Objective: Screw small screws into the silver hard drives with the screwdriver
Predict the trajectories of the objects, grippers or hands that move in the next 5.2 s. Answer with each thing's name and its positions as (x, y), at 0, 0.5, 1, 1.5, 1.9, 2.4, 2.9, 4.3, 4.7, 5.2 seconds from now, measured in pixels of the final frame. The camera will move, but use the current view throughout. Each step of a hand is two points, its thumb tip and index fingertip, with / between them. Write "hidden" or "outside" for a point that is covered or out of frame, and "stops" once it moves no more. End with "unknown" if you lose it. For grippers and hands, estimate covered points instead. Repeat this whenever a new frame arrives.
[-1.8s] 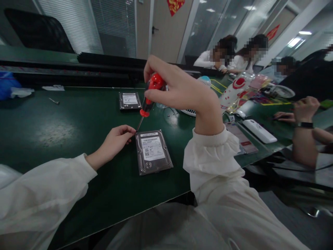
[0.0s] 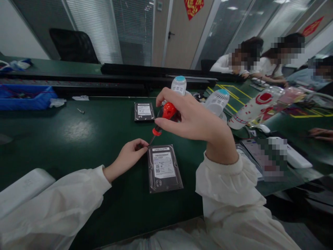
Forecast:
red and black screwdriver: (160, 126) (160, 126) (162, 125) (164, 126) (164, 125) (161, 128) (161, 125) (162, 124) (175, 112) (193, 119)
right hand: (159, 121)/(158, 110) (157, 118)/(161, 109) (161, 120)/(162, 106) (163, 118)/(164, 105) (164, 119)/(164, 103) (159, 117)/(161, 108) (157, 116)/(163, 110) (162, 113)/(168, 110) (178, 102)/(184, 98) (197, 123)/(201, 111)

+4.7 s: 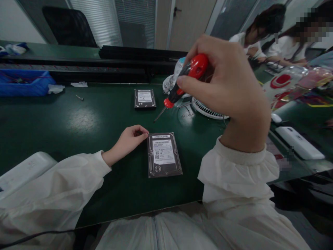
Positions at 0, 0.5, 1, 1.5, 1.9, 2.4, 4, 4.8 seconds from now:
red and black screwdriver: (176, 92) (197, 102) (191, 147) stops
silver hard drive with square label: (164, 153) (164, 153) (164, 153) (164, 153) (166, 155) (170, 154) (147, 108) (144, 92)
left hand: (149, 134)/(148, 135) (147, 134)/(148, 134) (143, 138)/(142, 135) (145, 153)/(152, 148) (154, 151)/(161, 149) (161, 153)/(167, 147) (143, 115)/(144, 107) (137, 95)/(136, 90)
right hand: (180, 79)/(187, 74) (201, 106)/(207, 93) (192, 155)/(195, 152) (182, 165)/(180, 150) (176, 165)/(177, 146) (179, 169)/(183, 146) (174, 164)/(179, 139) (170, 168)/(175, 142)

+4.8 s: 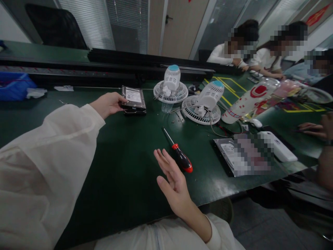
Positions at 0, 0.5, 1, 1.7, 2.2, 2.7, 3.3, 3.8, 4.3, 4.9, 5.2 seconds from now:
silver hard drive with rounded label: (229, 155) (229, 155) (229, 155) (229, 155) (229, 155) (222, 155) (210, 155) (142, 163) (152, 165) (146, 170) (146, 170)
left hand: (126, 101)/(125, 96) (129, 95)/(128, 96) (129, 97)/(127, 98) (125, 99)/(125, 100) (108, 104)/(94, 84) (121, 113)/(110, 86) (126, 124)/(128, 109) (124, 135)/(126, 138) (131, 154)/(139, 145) (136, 150)/(135, 151) (135, 149)/(132, 151)
right hand: (158, 177)/(163, 150) (158, 178)/(163, 150) (156, 179)/(161, 151) (220, 161)/(243, 144) (217, 157)/(246, 145) unknown

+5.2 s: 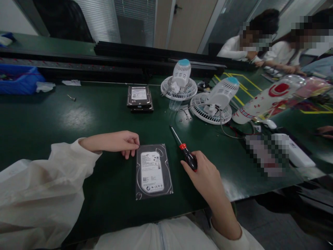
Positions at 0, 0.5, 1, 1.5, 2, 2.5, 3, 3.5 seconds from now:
small screw: hidden hidden hidden hidden hidden hidden (182, 121) (164, 145)
right hand: (183, 161)/(189, 159) (185, 160)/(191, 158) (194, 145)/(197, 140) (178, 121)/(181, 116) (178, 122)/(181, 117) unknown

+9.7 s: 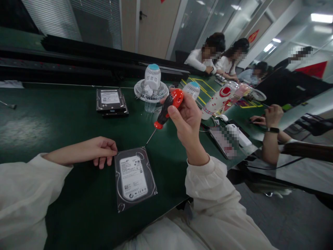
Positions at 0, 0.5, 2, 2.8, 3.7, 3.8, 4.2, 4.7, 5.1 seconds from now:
red and black screwdriver: (163, 116) (159, 118) (155, 122) (158, 122) (156, 123) stops
right hand: (170, 105)/(169, 92) (164, 108)/(163, 95) (152, 117)/(159, 101) (155, 116)/(168, 99) (154, 114)/(161, 93) (157, 114)/(160, 90) (155, 115)/(158, 97) (150, 117)/(158, 94) (152, 116)/(160, 95)

